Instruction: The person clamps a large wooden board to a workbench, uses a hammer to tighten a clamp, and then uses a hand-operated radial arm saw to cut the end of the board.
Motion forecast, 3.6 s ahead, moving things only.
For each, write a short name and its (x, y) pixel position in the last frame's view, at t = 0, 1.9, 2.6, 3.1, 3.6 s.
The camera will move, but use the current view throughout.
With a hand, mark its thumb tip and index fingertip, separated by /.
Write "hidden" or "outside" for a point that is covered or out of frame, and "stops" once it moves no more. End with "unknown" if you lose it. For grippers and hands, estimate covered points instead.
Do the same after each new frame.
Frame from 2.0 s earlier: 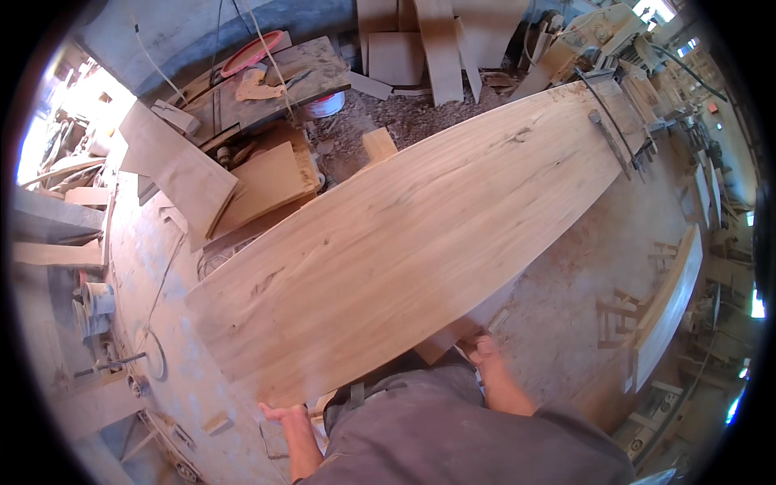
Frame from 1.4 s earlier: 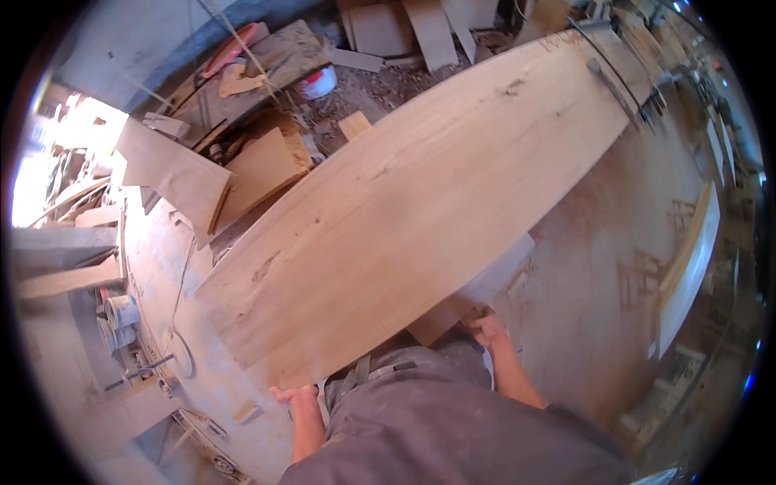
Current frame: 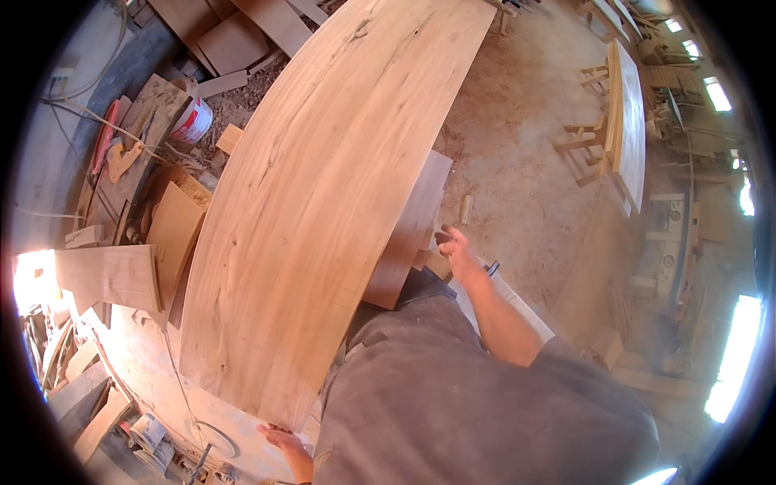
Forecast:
large wooden board: (327, 170) (317, 183) (317, 193) (327, 188) (365, 103)
short wide wooden plank: (410, 230) (487, 339) (480, 325) hidden hidden
left hand: (256, 427)/(266, 418) (242, 419)/(250, 408) (247, 424)/(253, 412) (251, 415)/(258, 402) (288, 371)/(264, 378)
right hand: (441, 243)/(439, 229) (489, 342)/(490, 339) (411, 274)/(421, 255) (415, 278)/(417, 256) (418, 288)/(411, 272)

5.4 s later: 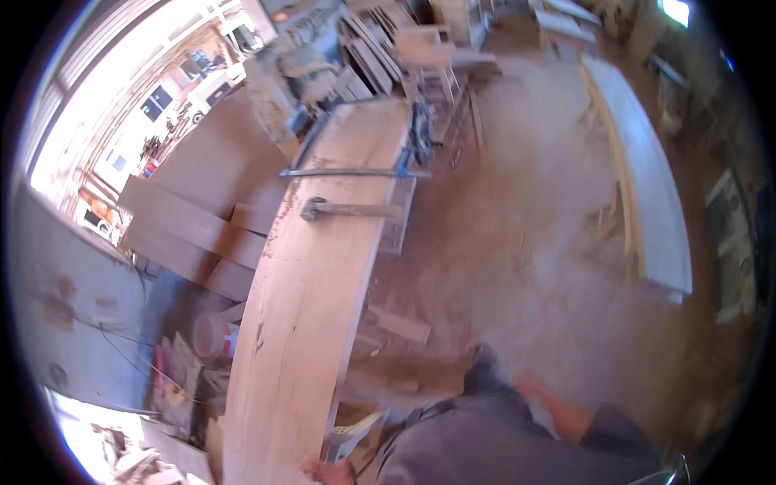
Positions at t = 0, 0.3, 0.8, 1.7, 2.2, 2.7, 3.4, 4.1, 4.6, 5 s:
hammer with wooden handle: (343, 210) (343, 210) (343, 210) (343, 210) (343, 210) (343, 210) (343, 210) (335, 212) (362, 153) (395, 92)
left hand: (340, 459)/(308, 456) (352, 371)/(322, 367) (407, 189)/(387, 184) (415, 103)/(413, 107) (413, 103)/(413, 105) (413, 99)/(412, 102) (413, 101)/(411, 103) (368, 216)/(349, 223) (406, 154)/(394, 162) (403, 111)/(390, 114)
right hand: (513, 381)/(513, 378) (532, 342)/(532, 337) (550, 294)/(549, 291) (522, 188)/(519, 189) (503, 202)/(500, 208) (497, 191)/(495, 196) (506, 191)/(504, 194) (454, 158)/(450, 163) (393, 156)/(391, 163) (404, 99)/(403, 97)

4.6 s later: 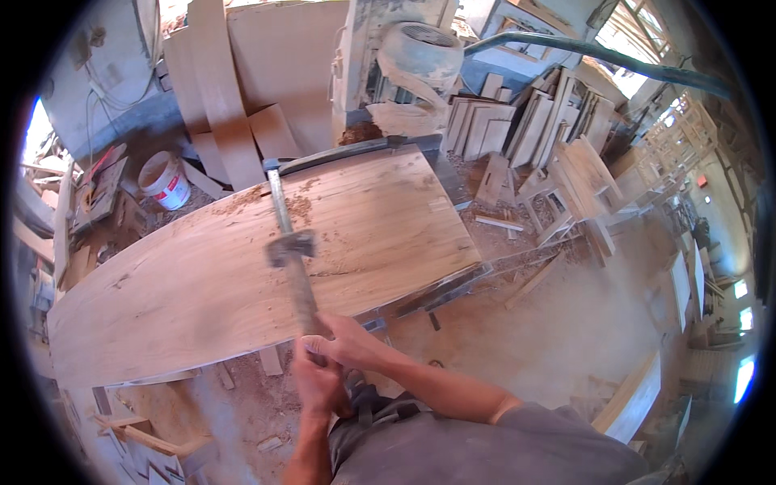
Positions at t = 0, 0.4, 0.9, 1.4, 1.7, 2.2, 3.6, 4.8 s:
hammer with wooden handle: (299, 281) (465, 227) (442, 189) (444, 182) (446, 181) (445, 190) (250, 282) hidden
left hand: (333, 348)/(316, 332) (434, 265)/(422, 246) unknown
right hand: (314, 338)/(316, 327) (461, 249)/(467, 241) (456, 204)/(460, 195) (456, 198)/(460, 188) (457, 198)/(462, 189) (456, 201)/(453, 192) (242, 299)/(251, 303) (159, 371)/(162, 367)

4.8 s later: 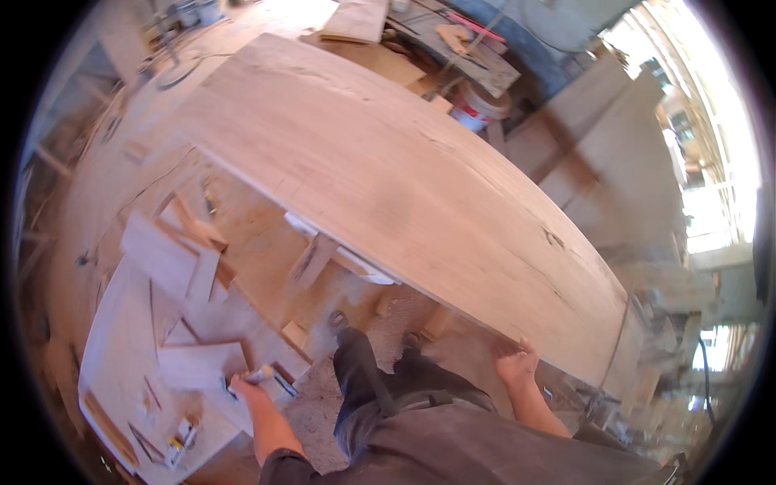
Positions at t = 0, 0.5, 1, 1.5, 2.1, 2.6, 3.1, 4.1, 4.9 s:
large wooden board: (412, 200) (415, 221) (415, 228) (417, 233) (409, 228) (404, 214) (403, 192) (417, 235) (442, 249)
pale rectangular wooden plank: (158, 252) (158, 252) (158, 252) (158, 252) (158, 252) (158, 252) (159, 252) (292, 258) (301, 248)
left hand: (233, 374)/(238, 372) (243, 282)/(248, 281) (258, 203)/(269, 207) (267, 170)/(279, 174) (266, 177)/(280, 176) (240, 239)/(242, 248) (193, 286)/(177, 304) (354, 341)/(352, 337) (359, 287)/(369, 283)
right hand: (520, 339)/(511, 332) (527, 336)/(516, 326) (521, 332)/(506, 324) (519, 336)/(508, 325) (503, 324)/(490, 313) (506, 317)/(490, 311) (517, 318)/(505, 320) (515, 319)/(494, 316) (507, 322)/(490, 313)

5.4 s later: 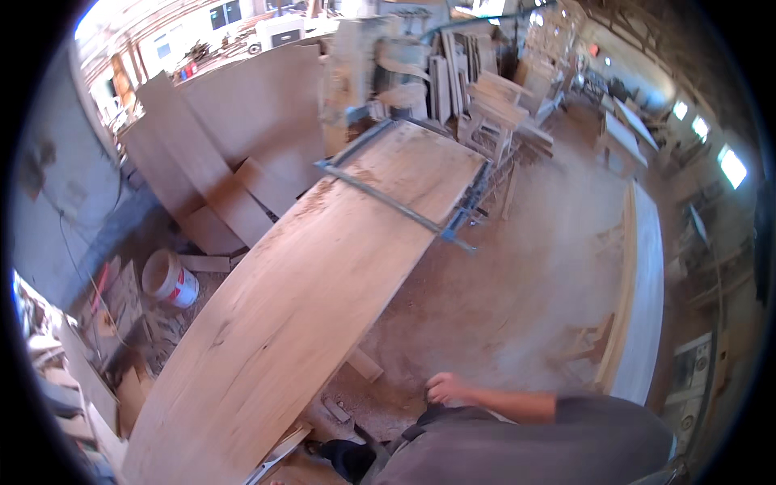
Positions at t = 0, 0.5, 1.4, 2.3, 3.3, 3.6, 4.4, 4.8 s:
long curved green machine lever: (479, 19) (479, 19) (479, 19) (479, 19) (479, 19) (479, 19) (479, 19) (481, 37)
large dark metal handwheel: (473, 200) (473, 200) (473, 200) (473, 200) (473, 200) (473, 200) (472, 223) (479, 216)
left hand: (267, 467)/(265, 463) (466, 216)/(458, 208) (476, 162)/(472, 163) (475, 163)/(474, 162) (476, 163)/(474, 160) (476, 162)/(474, 159) (456, 248)/(457, 244) (449, 225)/(450, 227)
right hand: (437, 391)/(432, 386) (522, 338)/(519, 337) (538, 247)/(534, 248) (536, 249)/(532, 249) (527, 248)/(523, 248) (523, 229)/(520, 229) unknown

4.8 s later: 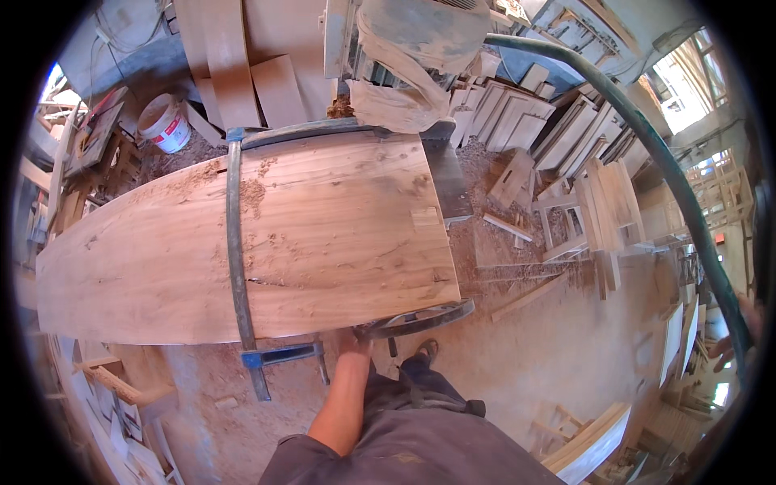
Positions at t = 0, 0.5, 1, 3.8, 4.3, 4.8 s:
long curved green machine lever: (598, 48) (632, 145) (621, 141) hidden hidden (652, 183)
left hand: (345, 309)/(346, 311) (345, 307)/(351, 305) (341, 309)/(346, 314) (359, 300)/(368, 300) (355, 304)/(363, 301) (351, 301)/(361, 301)

